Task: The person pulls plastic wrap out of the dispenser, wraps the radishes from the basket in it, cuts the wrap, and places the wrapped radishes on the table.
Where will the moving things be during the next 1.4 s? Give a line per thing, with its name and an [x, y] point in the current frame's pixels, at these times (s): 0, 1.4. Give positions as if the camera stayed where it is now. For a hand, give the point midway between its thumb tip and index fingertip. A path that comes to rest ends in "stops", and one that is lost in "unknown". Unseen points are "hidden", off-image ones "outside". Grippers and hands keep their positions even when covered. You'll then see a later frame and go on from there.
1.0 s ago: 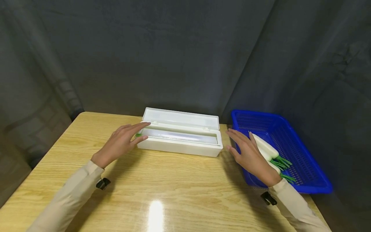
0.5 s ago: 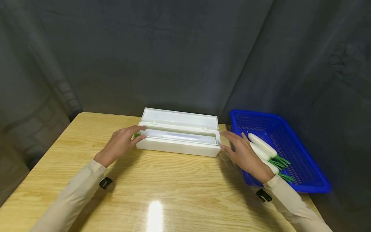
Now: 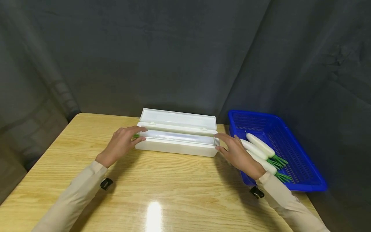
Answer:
right hand: [218, 142] [207, 144]

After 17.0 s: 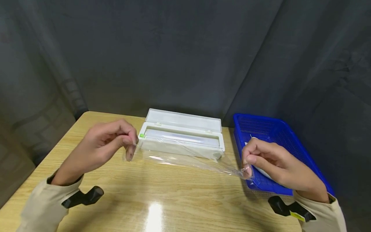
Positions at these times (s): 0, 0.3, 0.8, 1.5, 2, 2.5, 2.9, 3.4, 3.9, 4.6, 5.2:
clear plastic wrap sheet: [185, 153] [186, 163] [184, 173] [182, 181] [182, 184] [180, 185] [179, 186] stops
left hand: [133, 145] [138, 159] [140, 186] [146, 208] [149, 213] [147, 217] [145, 218] [145, 219] [142, 224] [145, 231] [143, 228]
right hand: [251, 163] [248, 178] [241, 196] [231, 214] [225, 219] [219, 227] outside outside outside [210, 221] [218, 193]

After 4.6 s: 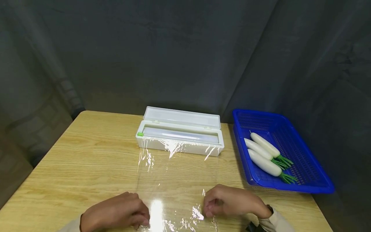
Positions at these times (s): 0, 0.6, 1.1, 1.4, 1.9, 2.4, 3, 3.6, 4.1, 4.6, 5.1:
left hand: [145, 231] [142, 227] [145, 220] [149, 202] [146, 178] [146, 160] [141, 149] [137, 138] [137, 136] [138, 136] [143, 136]
right hand: [210, 219] [217, 190] [226, 175] [231, 166] [236, 161] [238, 159] [247, 156] [258, 153] [262, 154] [268, 157] [268, 163]

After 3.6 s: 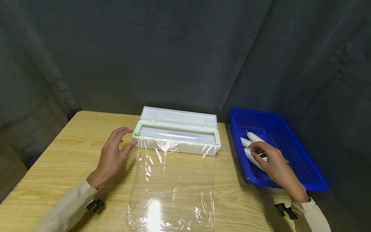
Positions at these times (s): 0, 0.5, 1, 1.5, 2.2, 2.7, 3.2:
white radish with green stalks: [257, 160] [257, 160] [257, 160] [257, 160] [262, 165] [260, 164] [261, 148]
left hand: [134, 138] [133, 136] [135, 136] [140, 136] stops
right hand: [254, 152] [258, 153] [264, 156] [264, 162] [265, 169] [262, 169] [263, 154]

